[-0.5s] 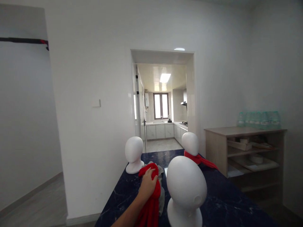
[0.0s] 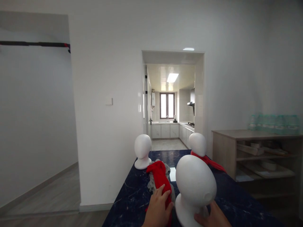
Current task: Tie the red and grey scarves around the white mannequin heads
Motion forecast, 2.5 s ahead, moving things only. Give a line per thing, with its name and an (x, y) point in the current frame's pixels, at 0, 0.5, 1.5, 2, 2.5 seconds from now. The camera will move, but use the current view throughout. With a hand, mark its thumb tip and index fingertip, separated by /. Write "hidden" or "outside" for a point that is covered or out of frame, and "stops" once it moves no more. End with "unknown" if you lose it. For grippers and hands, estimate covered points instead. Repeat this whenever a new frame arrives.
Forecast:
white foam mannequin head: (195, 189) (177, 172) (133, 170) (137, 169) (139, 170)
left hand: (169, 207)/(171, 193) (178, 206)/(172, 180) (131, 179)/(131, 168) (136, 189)/(125, 175) (144, 184)/(136, 176)
right hand: (198, 215)/(198, 197) (178, 191)/(185, 179) (178, 196)/(173, 189) (176, 198)/(172, 190) (176, 198)/(173, 189)

